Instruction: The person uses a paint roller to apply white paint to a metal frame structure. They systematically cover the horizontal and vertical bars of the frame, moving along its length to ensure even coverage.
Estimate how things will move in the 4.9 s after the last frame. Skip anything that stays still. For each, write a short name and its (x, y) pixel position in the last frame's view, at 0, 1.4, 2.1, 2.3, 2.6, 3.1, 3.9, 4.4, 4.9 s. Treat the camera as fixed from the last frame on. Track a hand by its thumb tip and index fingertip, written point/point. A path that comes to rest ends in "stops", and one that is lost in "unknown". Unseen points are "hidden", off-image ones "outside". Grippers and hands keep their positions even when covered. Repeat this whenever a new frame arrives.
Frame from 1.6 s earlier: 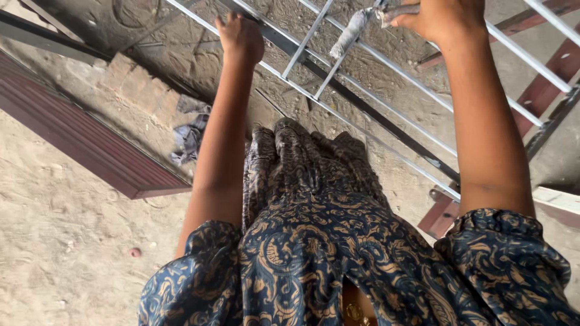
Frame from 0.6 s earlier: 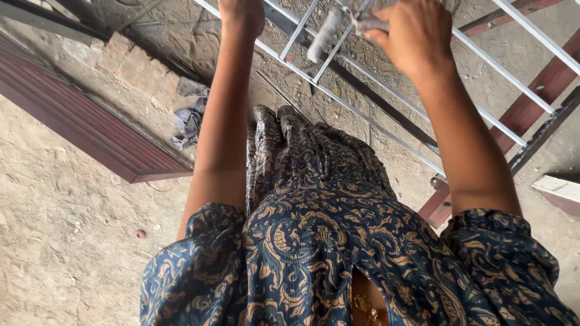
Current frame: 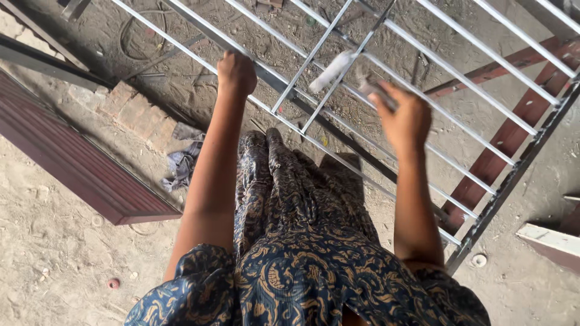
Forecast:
small paint roller: (352, 71) (345, 33) (381, 25) (362, 12) (380, 25) (375, 24) outside stops
left hand: (247, 68)/(243, 67) (252, 79)/(247, 78) (250, 89)/(248, 90) (253, 87)/(249, 90) (253, 87)/(250, 90) (254, 91)/(250, 93) (254, 98)/(252, 101) (335, 13)/(334, 8) (335, 4)/(343, 1)
right hand: (371, 95)/(379, 78) (367, 42)/(377, 32) (397, 20)/(413, 4) (385, 16)/(396, 3) (393, 20)/(410, 7) (386, 18)/(400, 11) outside outside outside

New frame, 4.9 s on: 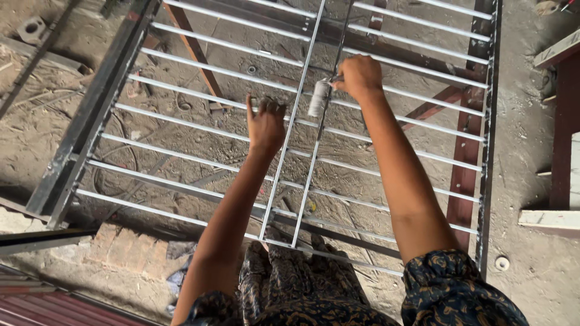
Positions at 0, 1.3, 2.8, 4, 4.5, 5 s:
small paint roller: (327, 91) (330, 73) (316, 58) (340, 101) (310, 91) (315, 84)
left hand: (278, 114)/(284, 107) (266, 154)/(269, 148) (264, 148)/(270, 144) (295, 144)/(304, 134) (292, 149)/(298, 135) (298, 150)/(299, 137)
right hand: (334, 88)/(341, 78) (346, 79)/(352, 64) (335, 65)/(326, 63) (350, 134)/(362, 122) (329, 112)/(335, 97) (332, 92)/(332, 85)

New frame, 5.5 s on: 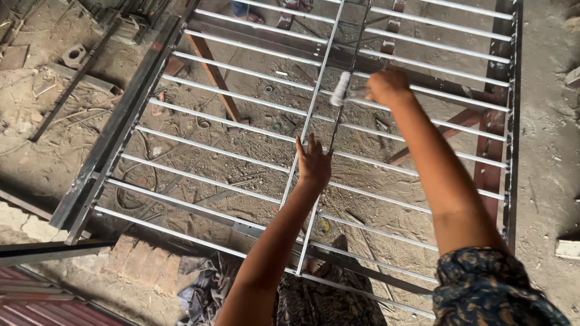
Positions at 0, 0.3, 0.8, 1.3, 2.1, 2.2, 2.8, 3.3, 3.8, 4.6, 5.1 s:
small paint roller: (348, 92) (339, 86) (363, 74) (358, 64) (341, 69) (349, 63) (524, 236) outside outside outside outside
left hand: (331, 158)/(332, 146) (332, 154)/(326, 149) (327, 156)/(331, 144) (328, 166)/(335, 150) (330, 160)/(337, 148) (330, 160)/(337, 147) (319, 169)/(329, 159) (301, 161)/(312, 152) (522, 295)/(512, 276) outside (529, 216)/(521, 231)
right hand: (365, 99)/(369, 97) (360, 99)/(365, 97) (376, 84)/(380, 72) (371, 63)/(375, 60) (362, 69)/(374, 66) (364, 68)/(371, 66) (521, 311)/(518, 297) outside outside outside outside

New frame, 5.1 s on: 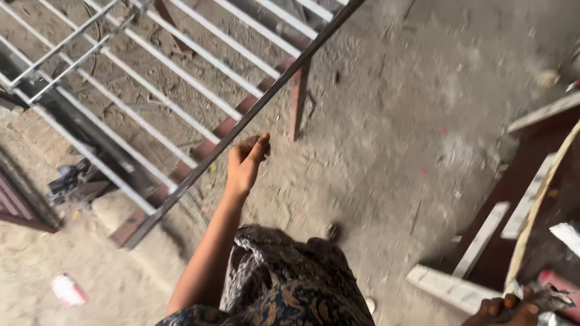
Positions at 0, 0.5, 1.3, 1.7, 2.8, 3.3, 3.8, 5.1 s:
small paint roller: (562, 267) (485, 95) outside outside (203, 16) (195, 9) outside outside
left hand: (264, 134)/(265, 153) (250, 105)/(252, 110) (215, 53)/(200, 50) (200, 60)/(180, 37) (192, 43)/(186, 40) (194, 40)/(188, 39) (200, 46)/(185, 37) (200, 48)/(196, 50)
right hand: (521, 290)/(514, 282) (471, 143)/(470, 137) (378, 6)/(373, 3) outside (215, 24)/(209, 19) (212, 22)/(208, 17) outside outside

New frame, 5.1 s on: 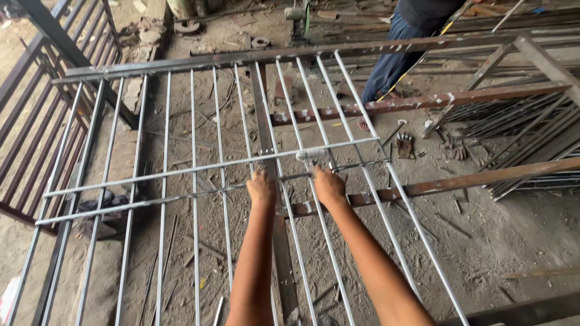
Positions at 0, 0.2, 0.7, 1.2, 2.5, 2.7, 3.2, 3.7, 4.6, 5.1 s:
small paint roller: (312, 158) (323, 164) (340, 146) (341, 149) (361, 156) (355, 147) (362, 146) (380, 148) (369, 146) (371, 149)
left hand: (272, 183)/(270, 180) (271, 177)/(271, 178) (268, 175)/(265, 170) (272, 179)/(270, 177) (262, 176)/(259, 170) (262, 182)/(261, 180) (266, 175)/(261, 172) (258, 183)/(256, 183) (253, 196)/(252, 193) (251, 199)/(249, 197)
right hand: (321, 176)/(316, 171) (331, 183)/(332, 177) (344, 168)/(343, 163) (345, 164)/(345, 165) (365, 170)/(366, 161) (360, 164)/(364, 157) (367, 165)/(367, 158) (381, 161)/(384, 162) (375, 153)/(377, 156) (379, 163)/(381, 151)

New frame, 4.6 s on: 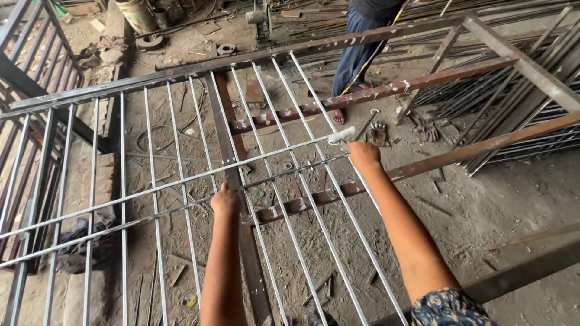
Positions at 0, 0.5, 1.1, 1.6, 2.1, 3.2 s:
small paint roller: (343, 139) (345, 141) (338, 143) (351, 162) (343, 166) (354, 172)
left hand: (233, 197)/(232, 195) (231, 200)/(229, 198) (225, 201)/(220, 196) (221, 211)/(216, 206) (224, 215)/(220, 211) (221, 219)/(215, 214)
right hand: (349, 145)/(352, 148) (354, 154)/(355, 142) (345, 159)/(345, 149) (375, 161)/(369, 149) (369, 166)/(365, 159) (383, 164)/(378, 159)

